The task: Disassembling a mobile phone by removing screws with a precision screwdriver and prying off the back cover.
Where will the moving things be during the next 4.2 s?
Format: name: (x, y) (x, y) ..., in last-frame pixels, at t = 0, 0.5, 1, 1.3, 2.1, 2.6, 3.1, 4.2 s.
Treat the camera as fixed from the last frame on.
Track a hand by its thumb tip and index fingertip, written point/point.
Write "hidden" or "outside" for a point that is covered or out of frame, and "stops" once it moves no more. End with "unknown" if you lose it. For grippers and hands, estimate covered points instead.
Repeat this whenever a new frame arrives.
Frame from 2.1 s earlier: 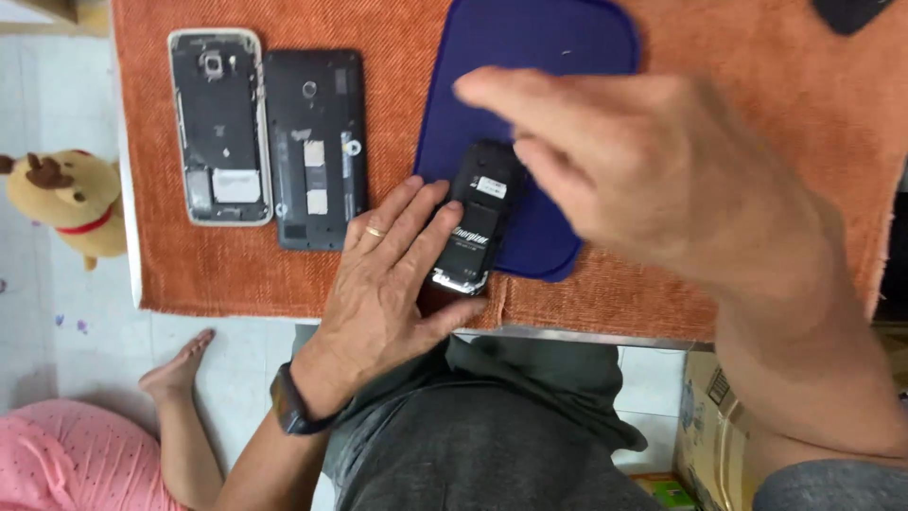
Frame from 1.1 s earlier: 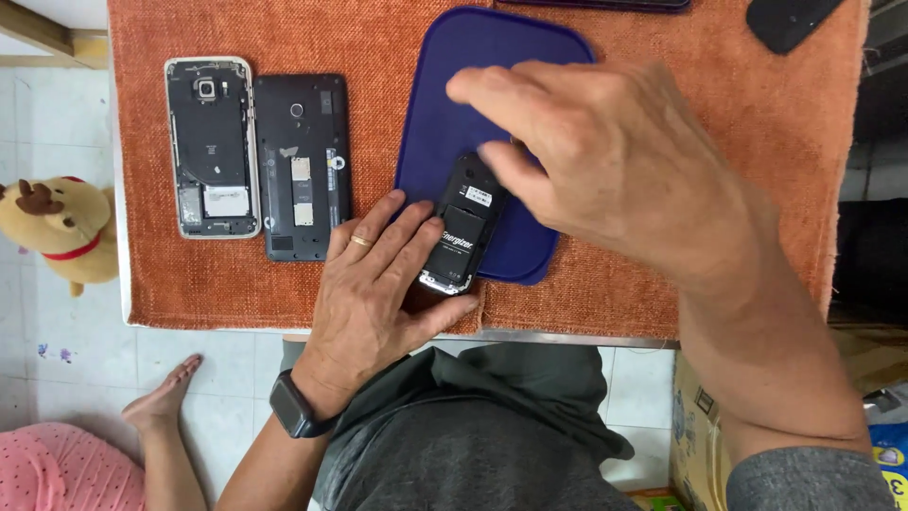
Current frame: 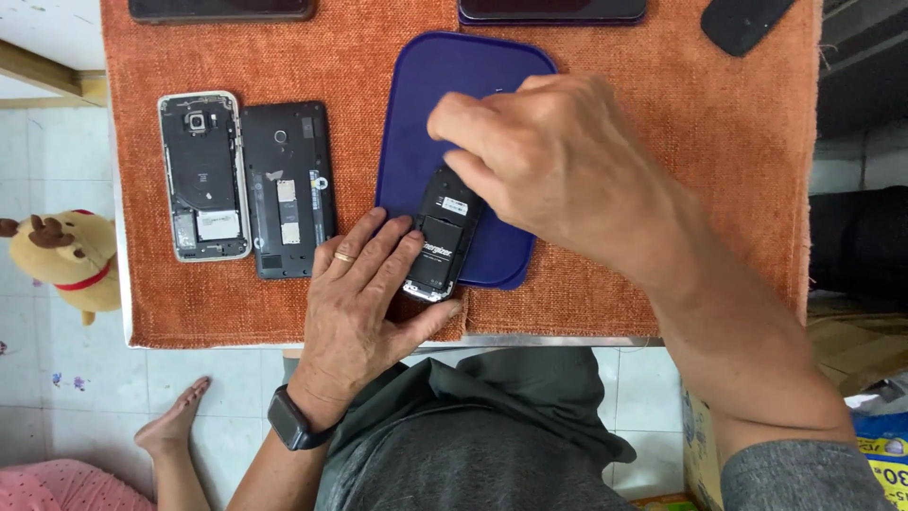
black Energizer keypad phone: (441, 234) (442, 235) (440, 233) (438, 234) (439, 235) (441, 235) (432, 225) (433, 208)
gold precision screwdriver: hidden hidden hidden hidden (479, 155) (498, 126) (569, 24) (527, 61)
left hand: (461, 305)/(421, 237) (461, 307)/(420, 238) (462, 305)/(421, 238) (461, 304)/(419, 238) (459, 314)/(416, 234) (462, 311)/(415, 234) (458, 217)/(391, 183) (447, 231)/(393, 183)
right hand: (460, 126)/(461, 139) (468, 138)/(442, 118) (460, 133)/(456, 137) (467, 138)/(463, 142) (468, 154)/(458, 144) (487, 129)/(461, 101) (550, 6)/outside (520, 40)/outside

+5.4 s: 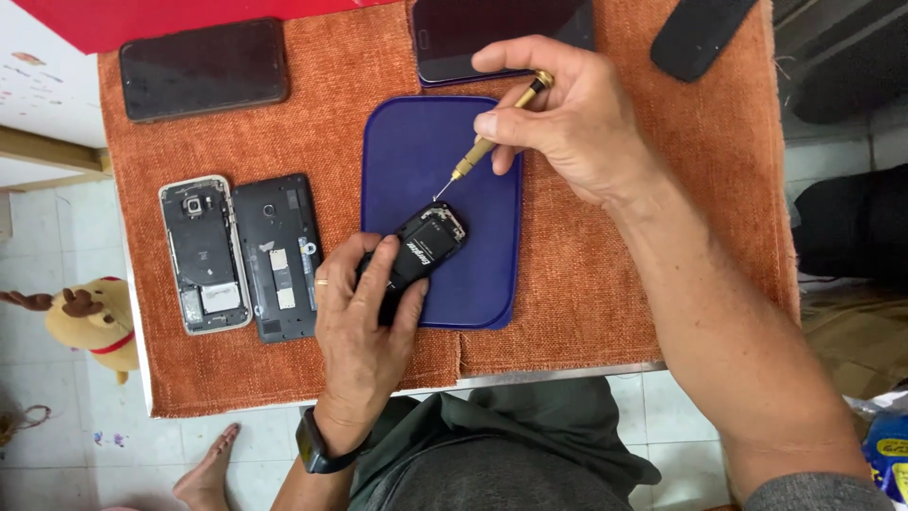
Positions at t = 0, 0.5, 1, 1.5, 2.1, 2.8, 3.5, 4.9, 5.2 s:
black Energizer keypad phone: (417, 255) (416, 256) (417, 254) (414, 274) (397, 283) (393, 278) (392, 280) (395, 272) (396, 268)
gold precision screwdriver: (492, 135) (495, 134) (492, 135) (491, 134) (505, 132) (496, 144) (496, 147) (492, 160) (485, 162)
left hand: (421, 284)/(397, 239) (419, 283)/(393, 237) (430, 285)/(390, 234) (426, 296)/(373, 261) (420, 303)/(356, 278) (418, 298)/(352, 275) (418, 299)/(352, 278) (415, 292)/(358, 263) (415, 291)/(363, 258)
right hand: (486, 121)/(478, 59) (486, 124)/(478, 61) (483, 127)/(476, 66) (490, 118)/(478, 47) (510, 113)/(499, 33) (497, 126)/(489, 51) (497, 129)/(487, 56) (479, 143)/(484, 84) (471, 155)/(468, 88)

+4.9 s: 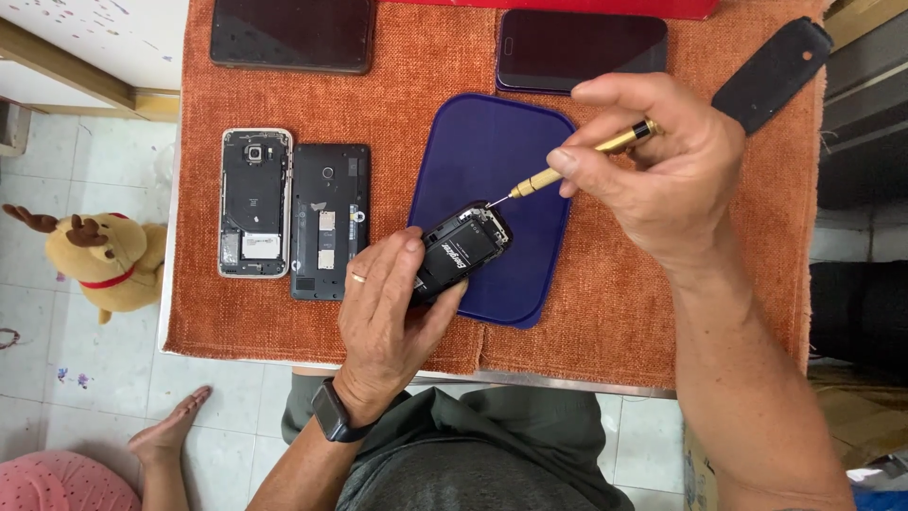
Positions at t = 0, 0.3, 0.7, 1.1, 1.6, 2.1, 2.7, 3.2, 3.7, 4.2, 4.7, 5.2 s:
black Energizer keypad phone: (454, 254) (454, 251) (457, 247) (461, 241) (478, 238) (478, 238) (477, 234) (457, 248) (454, 252) (407, 249) (399, 245) (454, 253)
gold precision screwdriver: (573, 165) (568, 165) (552, 162) (553, 158) (557, 155) (577, 153) (553, 183) (567, 163) (579, 143) (600, 105) (609, 76) (615, 74)
left hand: (458, 280)/(420, 239) (457, 280)/(424, 236) (461, 276)/(429, 211) (476, 255)/(444, 214) (482, 219)/(486, 206) (450, 186)/(455, 178) (473, 265)/(452, 203) (465, 271)/(417, 212) (464, 280)/(411, 217) (363, 239)/(424, 209) (354, 233)/(415, 197) (463, 290)/(436, 200)
right hand: (561, 147)/(586, 92) (553, 157)/(573, 93) (538, 151)/(545, 98) (537, 149)/(552, 90) (538, 149)/(555, 85) (556, 130)/(570, 89) (542, 173)/(518, 132) (544, 157)/(542, 102) (557, 129)/(565, 80) (599, 77)/(631, 12) (638, 57)/(638, 25) (631, 68)/(653, 4)

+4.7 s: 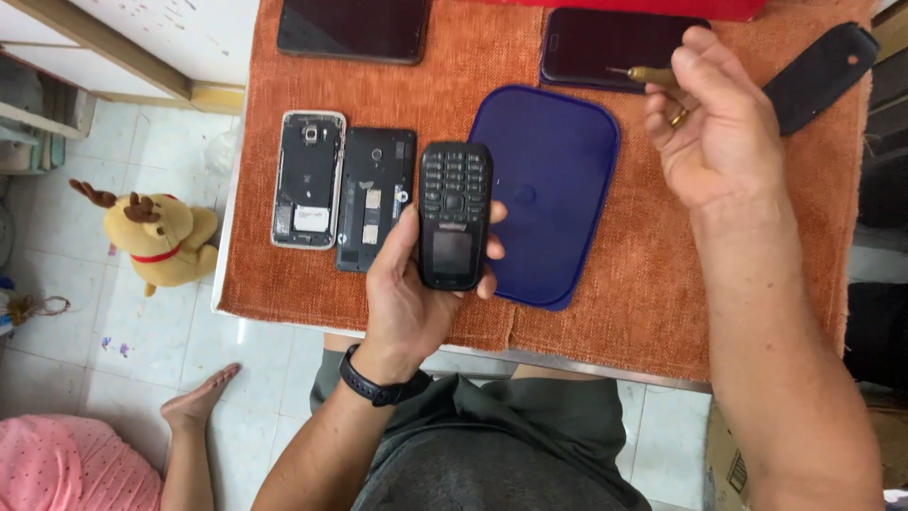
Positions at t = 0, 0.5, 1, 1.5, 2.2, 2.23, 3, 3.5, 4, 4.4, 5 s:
black Energizer keypad phone: (454, 216) (504, 229) (504, 240) (506, 232) (509, 230) (509, 229) (511, 229) (469, 200) (453, 193) (453, 192) (440, 208)
gold precision screwdriver: (660, 78) (667, 74) (655, 80) (560, 184) (588, 167) (588, 167) (608, 154) (652, 97) (652, 113) (650, 136) (644, 133)
left hand: (407, 209)/(465, 180) (504, 273)/(486, 183) (491, 281)/(501, 186) (479, 259)/(467, 171) (481, 249)/(462, 173) (481, 249)/(462, 172) (482, 248)/(460, 169) (417, 204)/(419, 177) (400, 200)/(401, 175) (399, 203)/(386, 156) (390, 219)/(382, 161)
right hand: (691, 59)/(692, 30) (685, 68)/(710, 8) (660, 67)/(682, 25) (547, 168)/(589, 106) (577, 145)/(636, 80) (578, 145)/(637, 79) (607, 121)/(668, 59) (658, 69)/(725, 1) (662, 79)/(731, 13) (652, 89)/(719, 27) (652, 81)/(716, 19)

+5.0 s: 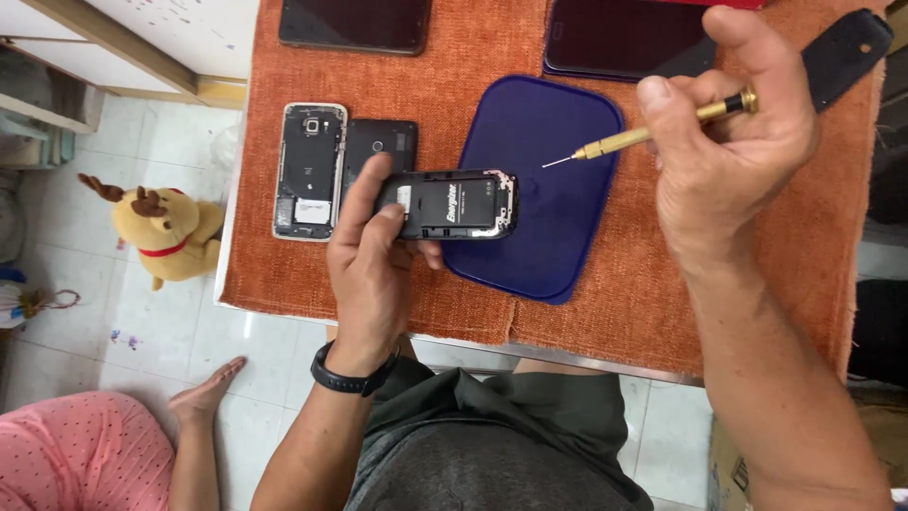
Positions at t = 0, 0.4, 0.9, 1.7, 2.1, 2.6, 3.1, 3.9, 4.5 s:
black Energizer keypad phone: (443, 204) (433, 200) (423, 193) (411, 152) (408, 149) (431, 213) (432, 232) (431, 234) (433, 241)
gold precision screwdriver: (648, 132) (651, 139) (644, 139) (642, 138) (638, 137) (607, 155) (580, 171) (555, 160) (551, 179)
left hand: (393, 215)/(386, 158) (381, 219)/(359, 157) (372, 213)/(354, 152) (386, 214)/(345, 157) (382, 209)/(345, 154) (404, 257)/(374, 207) (407, 269)/(382, 218) (407, 268)/(388, 229) (401, 266)/(394, 234)
right hand: (656, 80)/(722, 17) (656, 84)/(724, 22) (649, 86)/(713, 26) (645, 93)/(712, 26) (641, 89)/(705, 25) (555, 148)/(544, 121) (558, 167)/(559, 124) (540, 152)/(559, 104) (542, 168)/(554, 113)

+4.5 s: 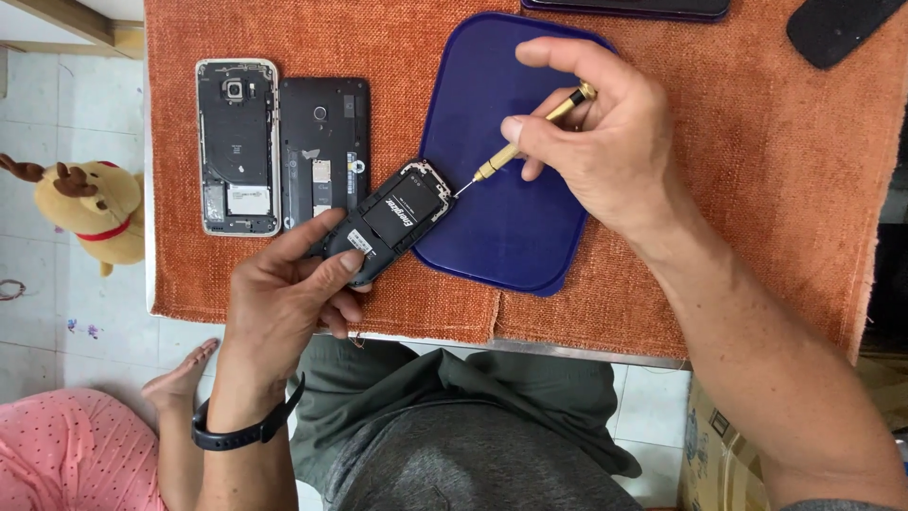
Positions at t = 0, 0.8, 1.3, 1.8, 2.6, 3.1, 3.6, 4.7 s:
black Energizer keypad phone: (387, 224) (389, 222) (385, 224) (379, 225) (378, 226) (391, 222) (395, 211) (408, 223)
left hand: (348, 261)/(339, 216) (342, 259)/(340, 215) (350, 257)/(337, 214) (339, 249)/(338, 216) (333, 249)/(331, 216) (437, 225)/(378, 172) (443, 199)/(408, 152) (443, 237)/(413, 164)
right hand: (514, 128)/(526, 51) (511, 126)/(522, 55) (510, 127)/(522, 53) (510, 124)/(520, 55) (507, 130)/(516, 54) (500, 138)/(507, 68) (506, 138)/(512, 57) (512, 127)/(523, 56)

